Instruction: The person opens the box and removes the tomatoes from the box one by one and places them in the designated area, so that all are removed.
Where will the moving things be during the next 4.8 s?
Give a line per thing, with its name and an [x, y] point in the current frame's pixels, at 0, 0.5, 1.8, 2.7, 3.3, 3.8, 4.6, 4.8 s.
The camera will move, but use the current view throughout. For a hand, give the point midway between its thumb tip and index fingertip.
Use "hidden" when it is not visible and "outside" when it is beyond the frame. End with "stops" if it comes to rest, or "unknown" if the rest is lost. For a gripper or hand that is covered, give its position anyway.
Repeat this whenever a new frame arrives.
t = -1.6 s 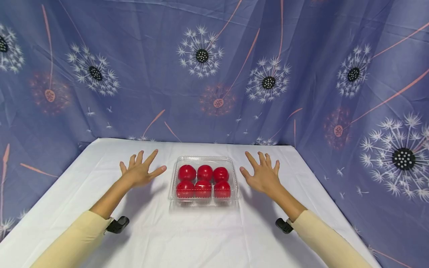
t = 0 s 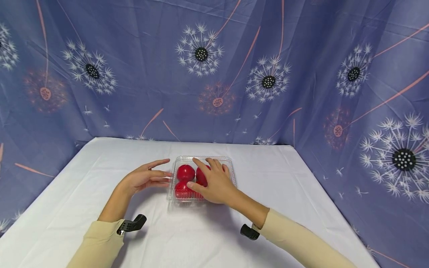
right hand: [190, 173] [180, 182] [176, 187] stops

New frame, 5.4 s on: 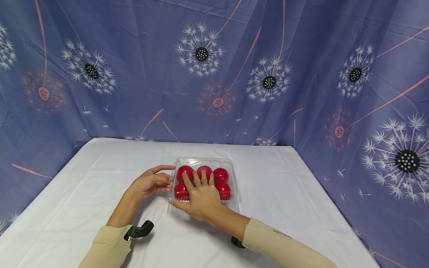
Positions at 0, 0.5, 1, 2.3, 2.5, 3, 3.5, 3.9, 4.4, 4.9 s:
right hand: [176, 188] [176, 188] [176, 188] [177, 187] [176, 187] [177, 187] [178, 184] [182, 180] [189, 179] [191, 180]

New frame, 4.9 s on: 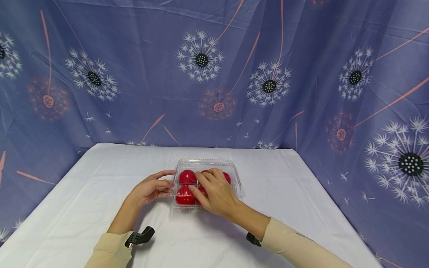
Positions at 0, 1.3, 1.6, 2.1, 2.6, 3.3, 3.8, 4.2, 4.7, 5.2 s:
right hand: [192, 184] [221, 165] [230, 154] [236, 143] [237, 139] [236, 149] [233, 150] [234, 152] [233, 154] [233, 158]

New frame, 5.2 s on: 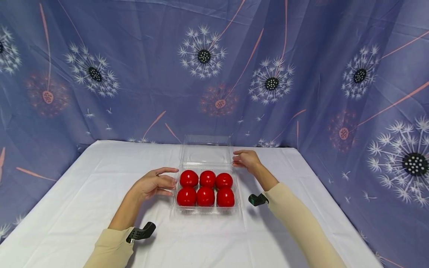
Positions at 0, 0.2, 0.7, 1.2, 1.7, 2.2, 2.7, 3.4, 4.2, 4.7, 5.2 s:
right hand: [234, 156] [234, 158] [233, 159] [233, 159] [235, 154] [225, 151] [206, 158] [187, 170] [185, 177] stops

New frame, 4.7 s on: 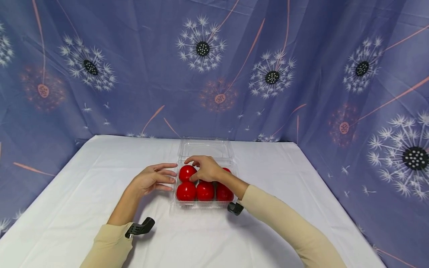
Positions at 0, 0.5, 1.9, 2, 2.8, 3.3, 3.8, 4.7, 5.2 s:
red tomato: [188, 173] [187, 174] [187, 174] [187, 174] [188, 170] [190, 163] [199, 159] [215, 156] [220, 153]
right hand: [186, 172] [183, 173] [180, 175] [181, 174] [182, 169] [186, 162] [195, 159] [211, 155] [217, 152]

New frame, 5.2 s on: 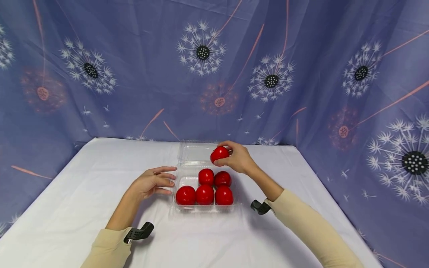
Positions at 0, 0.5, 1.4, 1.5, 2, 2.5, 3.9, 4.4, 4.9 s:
red tomato: [220, 156] [228, 156] [245, 157] [246, 157] [249, 159] [253, 162] [249, 163] stops
right hand: [216, 155] [226, 155] [244, 158] [244, 158] [247, 159] [252, 161] [248, 162] [249, 160] [247, 154]

